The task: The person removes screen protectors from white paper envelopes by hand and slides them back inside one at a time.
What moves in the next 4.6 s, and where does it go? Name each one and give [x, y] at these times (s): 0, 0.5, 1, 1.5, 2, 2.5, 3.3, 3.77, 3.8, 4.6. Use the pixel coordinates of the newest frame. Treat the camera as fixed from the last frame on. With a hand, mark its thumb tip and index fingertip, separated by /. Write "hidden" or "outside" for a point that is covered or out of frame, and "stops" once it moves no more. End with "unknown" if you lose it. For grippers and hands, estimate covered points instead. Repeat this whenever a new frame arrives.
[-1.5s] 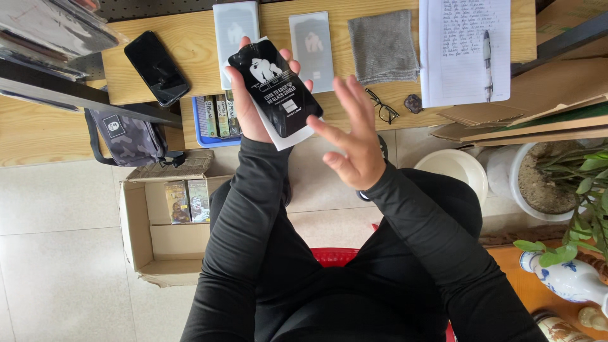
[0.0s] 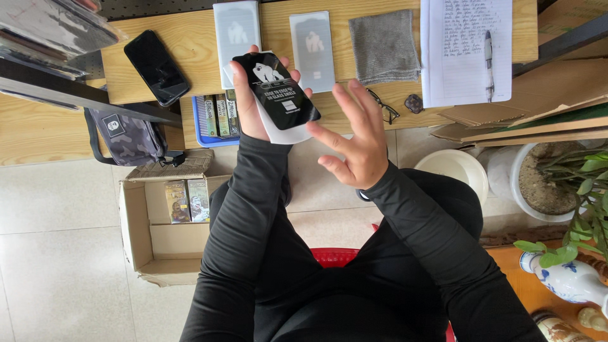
black screen protector with gorilla print: [275, 90] [286, 94] [301, 98] [336, 128] [344, 125] [374, 120] [371, 121] [366, 121] [366, 121] [373, 121]
white paper envelope: [283, 133] [265, 92] [276, 90] [320, 115] [326, 113] [312, 102] [318, 107] [318, 108] [318, 107] [325, 112]
left hand: [234, 67]/[256, 51] [258, 66]/[261, 42] [294, 77]/[287, 46] [348, 126]/[341, 75] [354, 135]/[334, 63] [337, 107]/[320, 57] [335, 100]/[340, 89] [335, 96]/[338, 95] [335, 97]/[338, 95] [339, 98]/[339, 110]
right hand: [325, 163]/[307, 125] [314, 180]/[295, 146] [321, 176]/[299, 143] [353, 132]/[337, 96] [361, 111]/[359, 62] [417, 81]/[367, 58] [405, 92]/[366, 65] [400, 82]/[361, 63] [401, 83]/[361, 64] [410, 90]/[369, 64]

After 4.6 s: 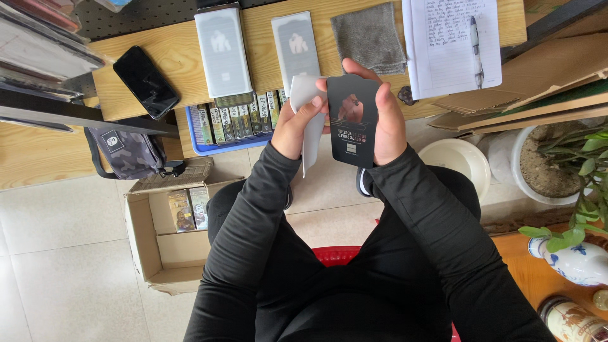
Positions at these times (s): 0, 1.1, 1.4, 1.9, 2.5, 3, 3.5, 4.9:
black screen protector with gorilla print: [353, 120] [340, 109] [329, 106] [300, 105] [304, 110] [305, 113] [305, 108] [338, 96]
white paper envelope: [308, 114] [321, 109] [321, 110] [293, 162] [291, 165] [291, 168] [292, 167] [328, 109]
left hand: [320, 99]/[323, 110] [343, 118]/[322, 75] [333, 115]/[327, 77] [273, 107]/[316, 77] [270, 109]/[327, 90] [273, 108]/[328, 91] [271, 99]/[328, 90] [332, 113]/[342, 87]
right hand: [385, 86]/[346, 63] [362, 79]/[359, 44] [360, 84]/[368, 41] [366, 73]/[356, 65] [341, 90]/[335, 82] [334, 94]/[327, 96] [333, 96]/[327, 102] [340, 93]/[352, 56]

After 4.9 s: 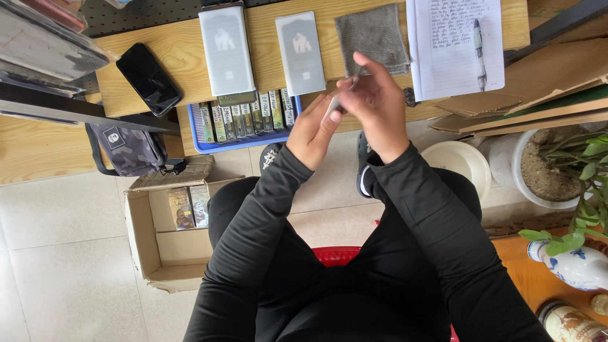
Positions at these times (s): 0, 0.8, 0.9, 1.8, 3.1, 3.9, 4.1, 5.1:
black screen protector with gorilla print: [342, 95] [385, 70] [380, 71] hidden hidden hidden hidden hidden
white paper envelope: [332, 108] [333, 102] [335, 101] [327, 123] [312, 97] [327, 134] [326, 138] [290, 76]
left hand: [336, 112]/[346, 87] [328, 106]/[330, 97] [332, 106]/[332, 99] [329, 100]/[326, 101] [302, 82]/[306, 86] [327, 100]/[328, 105] [322, 98]/[325, 108] [270, 86]/[265, 64]
right hand: [344, 92]/[356, 55] [410, 54]/[419, 35] [392, 60]/[409, 37] [332, 105]/[330, 84] [315, 116]/[322, 144] [334, 90]/[336, 97] [336, 95]/[338, 104] [317, 115]/[324, 135]

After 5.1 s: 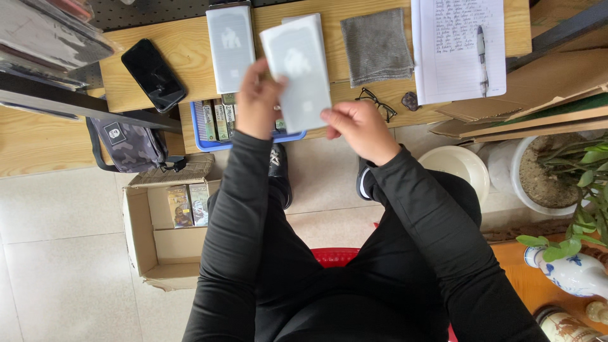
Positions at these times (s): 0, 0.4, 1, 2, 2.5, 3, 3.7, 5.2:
white paper envelope: [297, 73] [229, 44] [232, 46] stops
white paper envelope: [305, 47] [305, 47] [305, 47] [304, 54] [314, 55] [325, 63] [290, 113] [367, 149]
left hand: [277, 83]/[272, 61] [232, 74]/[218, 48] [238, 77]/[228, 54] [305, 85]/[309, 95] [312, 94]/[319, 99] [305, 79]/[310, 81] [267, 87]/[340, 89] [336, 124]/[394, 131]
right hand: [322, 113]/[329, 133] [328, 111]/[329, 120] [318, 124]/[323, 133] [342, 95]/[348, 106] [353, 77]/[357, 88] [337, 92]/[330, 108] [309, 145]/[310, 149] [402, 99]/[357, 67]

